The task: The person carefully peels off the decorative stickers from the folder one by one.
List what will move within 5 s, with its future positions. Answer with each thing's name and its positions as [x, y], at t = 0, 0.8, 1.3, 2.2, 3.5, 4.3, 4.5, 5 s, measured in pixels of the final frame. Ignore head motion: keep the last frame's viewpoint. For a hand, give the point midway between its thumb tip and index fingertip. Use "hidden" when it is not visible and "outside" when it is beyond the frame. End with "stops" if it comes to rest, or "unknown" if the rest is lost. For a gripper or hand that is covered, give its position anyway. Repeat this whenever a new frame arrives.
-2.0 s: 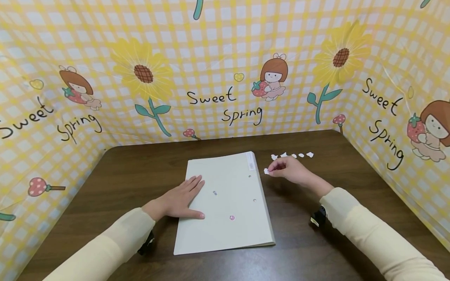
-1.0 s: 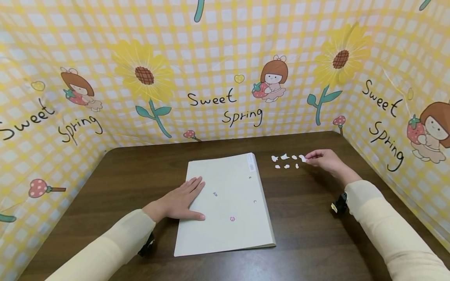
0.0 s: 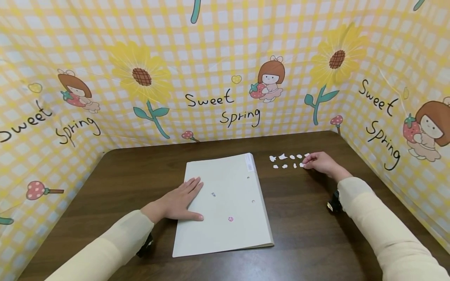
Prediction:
right hand: [295, 166] [295, 166] [295, 166] [273, 163] [221, 215] [222, 220] stops

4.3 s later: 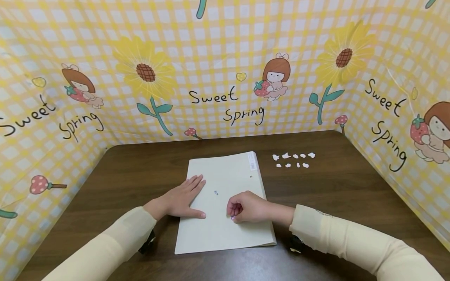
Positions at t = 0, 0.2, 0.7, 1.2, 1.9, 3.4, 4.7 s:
round pink sticker: [233, 218] [234, 218] [234, 218] [233, 217] [233, 218] [234, 218] [259, 184]
right hand: [225, 218] [225, 217] [225, 218] [223, 218] [224, 219] [228, 216] [252, 183]

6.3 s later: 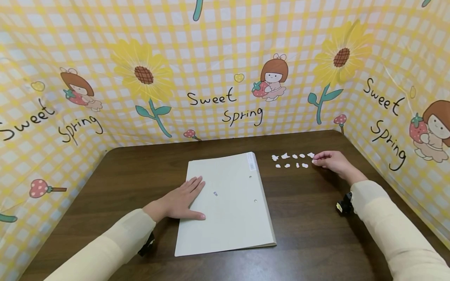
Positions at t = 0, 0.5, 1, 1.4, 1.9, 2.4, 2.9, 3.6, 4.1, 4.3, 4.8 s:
right hand: [304, 160] [304, 164] [303, 165] [303, 165] [304, 163] [297, 156] [269, 156] [232, 168] [214, 178] [210, 181] [207, 187]

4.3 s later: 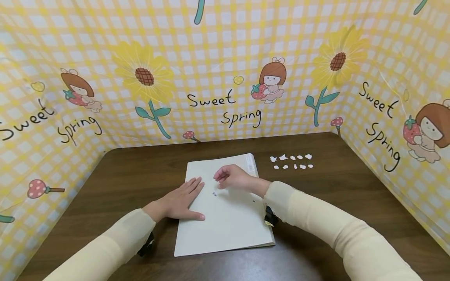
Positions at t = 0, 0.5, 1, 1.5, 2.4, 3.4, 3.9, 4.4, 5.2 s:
right hand: [210, 182] [206, 187] [206, 193] stops

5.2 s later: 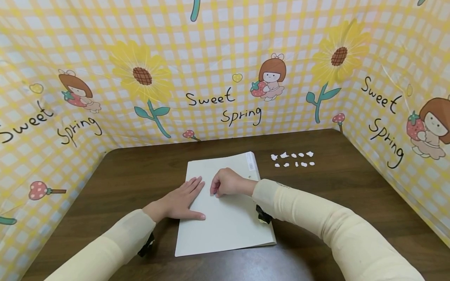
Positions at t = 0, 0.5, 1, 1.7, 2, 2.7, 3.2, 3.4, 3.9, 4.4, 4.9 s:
small purple-blue sticker: hidden hidden hidden hidden hidden hidden hidden hidden hidden [218, 193] [226, 187]
right hand: [207, 194] [207, 194] [207, 194] [207, 194] [207, 194] [208, 194] [209, 195] [209, 195] [209, 192] [212, 191] [220, 186]

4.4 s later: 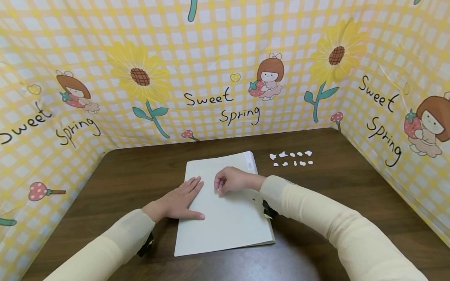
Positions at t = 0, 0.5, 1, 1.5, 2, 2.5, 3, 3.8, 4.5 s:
small purple-blue sticker: [217, 193] [225, 187] [235, 181] [246, 177] [259, 172] [275, 165] [295, 159] [316, 159] [317, 161]
right hand: [211, 191] [219, 185] [228, 180] [239, 176] [252, 172] [266, 166] [286, 160] [306, 158] [307, 160]

